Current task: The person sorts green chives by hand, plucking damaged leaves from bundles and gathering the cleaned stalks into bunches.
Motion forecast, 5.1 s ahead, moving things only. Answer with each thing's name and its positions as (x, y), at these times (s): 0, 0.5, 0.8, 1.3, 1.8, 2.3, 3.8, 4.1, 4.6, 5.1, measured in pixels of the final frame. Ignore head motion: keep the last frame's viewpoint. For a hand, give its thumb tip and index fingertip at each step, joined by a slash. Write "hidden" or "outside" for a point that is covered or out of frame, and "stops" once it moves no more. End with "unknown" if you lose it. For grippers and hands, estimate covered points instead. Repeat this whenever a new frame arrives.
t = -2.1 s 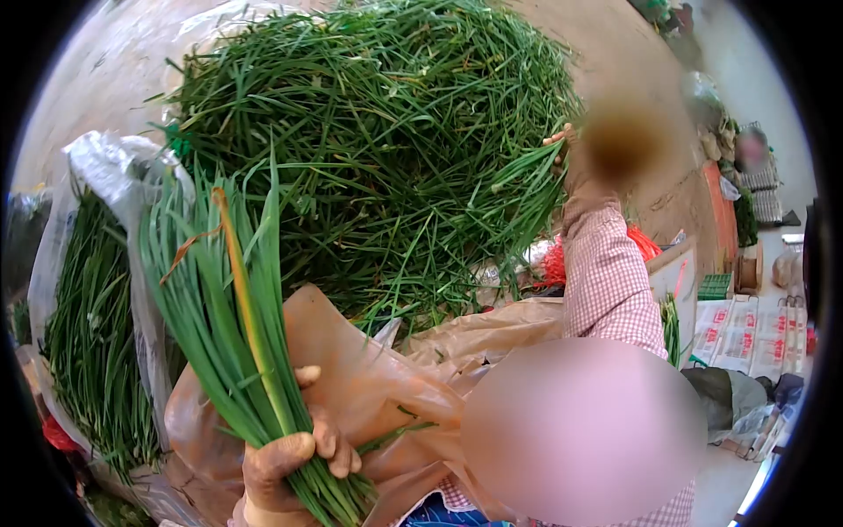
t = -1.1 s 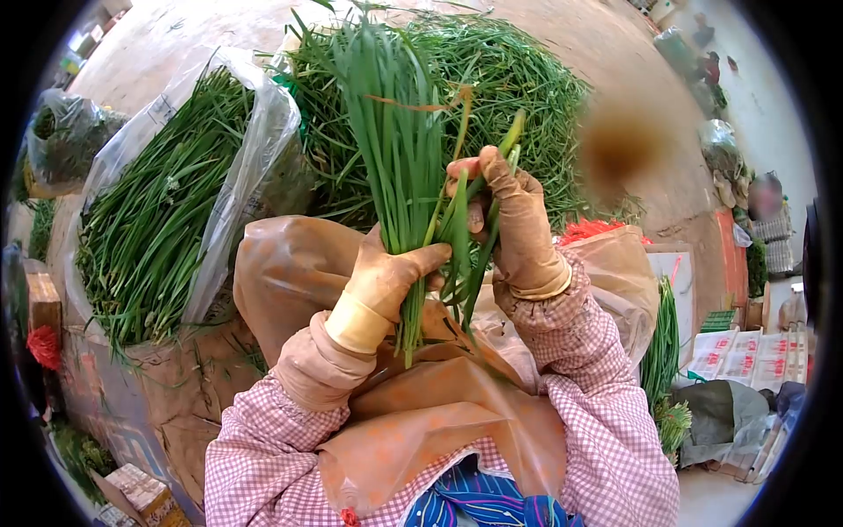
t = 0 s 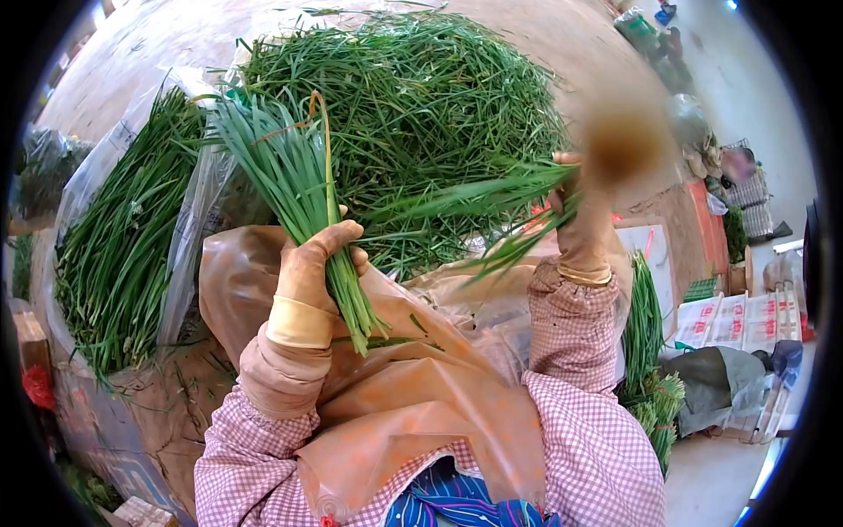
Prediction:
bunch of green chives: (306, 211) (383, 234) (390, 223) (359, 224) (351, 203) (375, 208) (373, 78) (428, 83) (389, 187) (420, 132)
small handful of chive stalks: (507, 198) (474, 184) (433, 219) hidden hidden hidden hidden hidden hidden hidden
left hand: (349, 226)/(340, 212) (404, 264)/(429, 266) (401, 257)/(445, 255) (388, 226)/(386, 209) (395, 237)/(387, 218) (420, 258)/(417, 236) (397, 209)/(405, 143) (444, 133)/(445, 102) (399, 219)/(403, 207) (412, 209)/(412, 179)
right hand: (586, 155)/(564, 156) (417, 324)/(434, 289) (397, 377)/(396, 361) (481, 291)/(488, 271) (423, 322)/(423, 310) (404, 238)/(416, 239) (347, 122)/(321, 55) (471, 47)/outside (388, 210)/(398, 185) (398, 151)/(409, 140)

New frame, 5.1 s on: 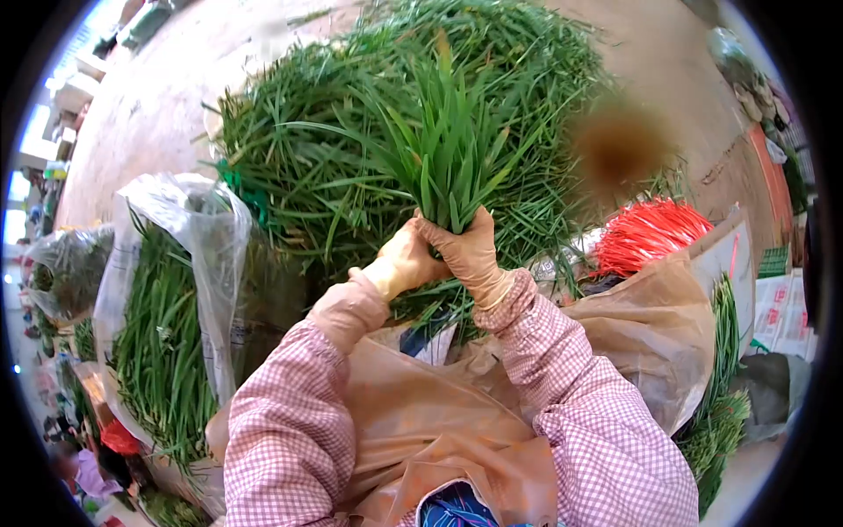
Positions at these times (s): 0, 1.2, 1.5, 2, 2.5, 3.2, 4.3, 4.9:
bunch of green chives: (448, 171) (286, 445) (296, 429) (320, 404) (330, 421) (352, 431) (340, 426) (334, 415)
left hand: (456, 268)/(453, 224) outside/(338, 500) (322, 519)/(345, 488) (341, 495)/(358, 468) (348, 511)/(359, 478) (336, 520)/(352, 489) (336, 524)/(352, 496) (331, 518)/(344, 496)
right hand: (419, 221)/(432, 198) (394, 453)/(371, 438) (305, 459)/(312, 441) (397, 391)/(394, 376) (359, 465)/(349, 462) (320, 375)/(329, 353) (439, 282)/(442, 288) (414, 390)/(410, 384)

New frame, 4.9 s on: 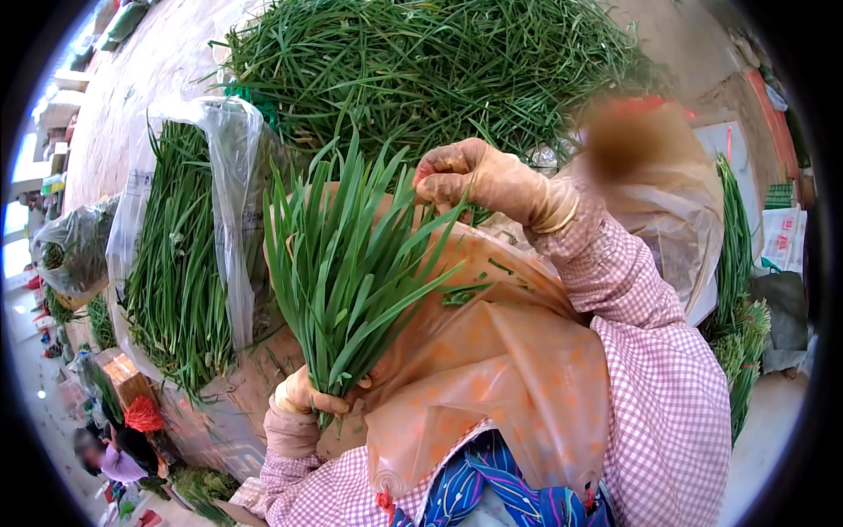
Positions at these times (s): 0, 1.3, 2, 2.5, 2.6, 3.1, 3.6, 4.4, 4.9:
bunch of green chives: (345, 283) (374, 296) (398, 304) (371, 268) (375, 264) (381, 258) (383, 254) (374, 249) (337, 243)
left hand: (344, 414)/(359, 384) (370, 404)/(372, 368) (377, 400)/(363, 363) (306, 339)/(285, 289) (307, 341)/(286, 291) (308, 340)/(295, 288) (309, 336)/(295, 284) (319, 344)/(294, 282) (361, 382)/(382, 300)
right hand: (421, 184)/(418, 196) (396, 248)/(405, 247) (528, 146)/(510, 135) (592, 114)/(576, 97) (612, 112)/(595, 94) (548, 66)/(515, 76) (468, 25)/(462, 43) (525, 58)/(514, 58) (490, 264)/(491, 245)

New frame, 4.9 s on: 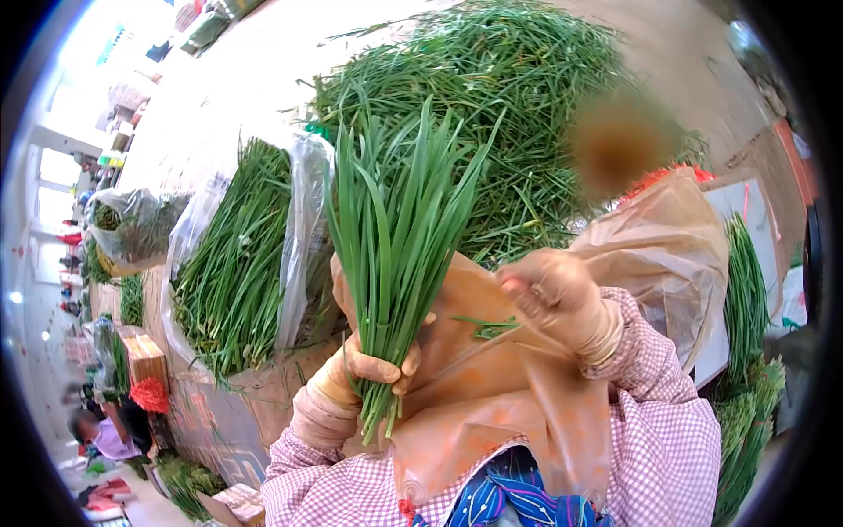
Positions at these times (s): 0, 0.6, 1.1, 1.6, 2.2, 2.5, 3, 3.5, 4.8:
bunch of green chives: (395, 263) (465, 312) (509, 220) (460, 235) (379, 253) (439, 329) (462, 325) (455, 333) (516, 289)
left hand: (392, 376)/(422, 317) (457, 369)/(481, 335) (322, 232)/(327, 205) (466, 223)/(458, 176) (427, 256)/(446, 214) (456, 300)/(483, 282) (479, 312)/(503, 293) (466, 302)/(491, 287) (475, 360)/(497, 327)
right hand: (508, 287)/(509, 273) (486, 318)/(421, 269) (534, 254)/(533, 213) (480, 309)/(496, 252) (461, 184)/(464, 200) (476, 283)/(477, 282) (518, 188)/(485, 148) (543, 174)/(503, 162) (600, 154)/(577, 132)

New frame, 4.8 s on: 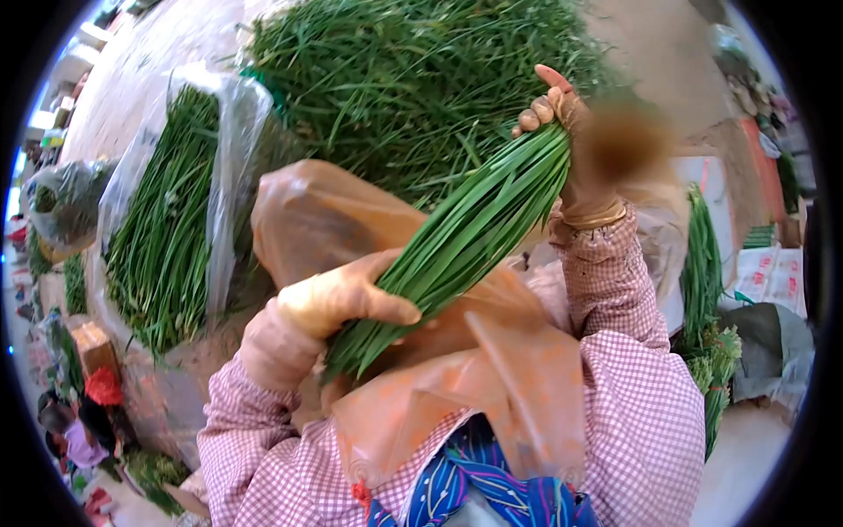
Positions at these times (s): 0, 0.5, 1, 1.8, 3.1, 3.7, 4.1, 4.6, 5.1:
bunch of green chives: (468, 231) (568, 164) (599, 146) (759, 243) hidden hidden hidden hidden hidden
bunch of chives with white blossoms: hidden hidden hidden hidden hidden (155, 324) (155, 324) (143, 304) (140, 305)
left hand: (423, 314)/(445, 276) (352, 181)/(346, 138) (589, 178)/(582, 84) (723, 206)/(702, 167) (491, 264)/(487, 222) (214, 401)/(217, 393) (191, 398)/(193, 395) (174, 403)/(171, 400) (156, 403)/(152, 398)
right hand: (567, 94)/(541, 71) (672, 100)/(667, 87) (612, 98)/(615, 83) (744, 270)/(756, 242) (649, 210)/(658, 163) (183, 327)/(171, 320) (165, 299)/(140, 296) (167, 284)/(143, 286) (164, 290)/(140, 291)

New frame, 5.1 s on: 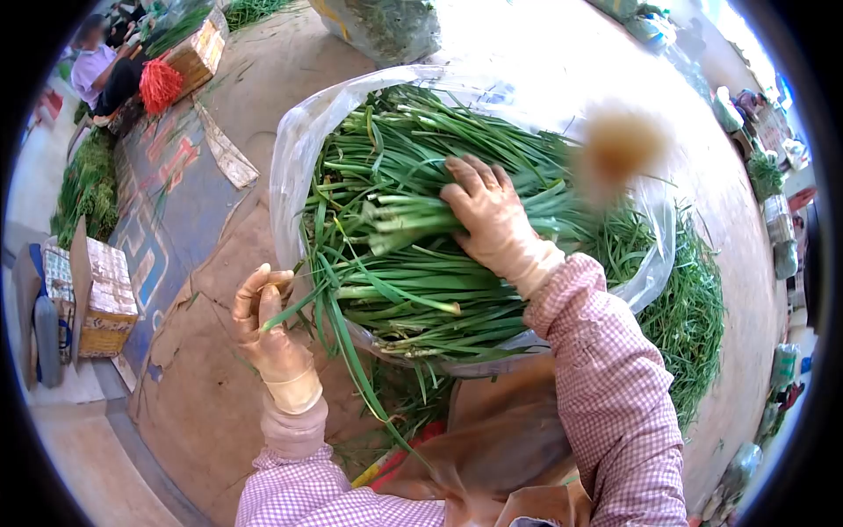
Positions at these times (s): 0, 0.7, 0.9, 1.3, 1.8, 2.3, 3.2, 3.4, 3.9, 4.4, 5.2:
bunch of chives with white blossoms: (454, 217) (474, 131) (466, 124) (511, 102) (490, 119) (588, 117) (547, 119) (594, 136) (698, 305) (669, 443) (661, 448)
left hand: (269, 292)/(264, 270) (258, 252)/(258, 229) (270, 232)/(270, 210) (368, 163)/(373, 137) (389, 142)/(383, 101) (432, 119)/(431, 78) (497, 97)/(496, 88) (554, 102)/(554, 100) (778, 171)/(761, 163) (720, 411)/(701, 397) (642, 471)/(633, 475)
right hand: (457, 231)/(445, 187) (465, 146)/(459, 109) (469, 152)/(459, 119) (493, 127)/(494, 93) (488, 150)/(478, 118) (580, 134)/(580, 115) (522, 144)/(521, 102) (552, 153)/(550, 124) (764, 321)/(761, 294) (715, 443)/(716, 429) (668, 438)/(662, 415)

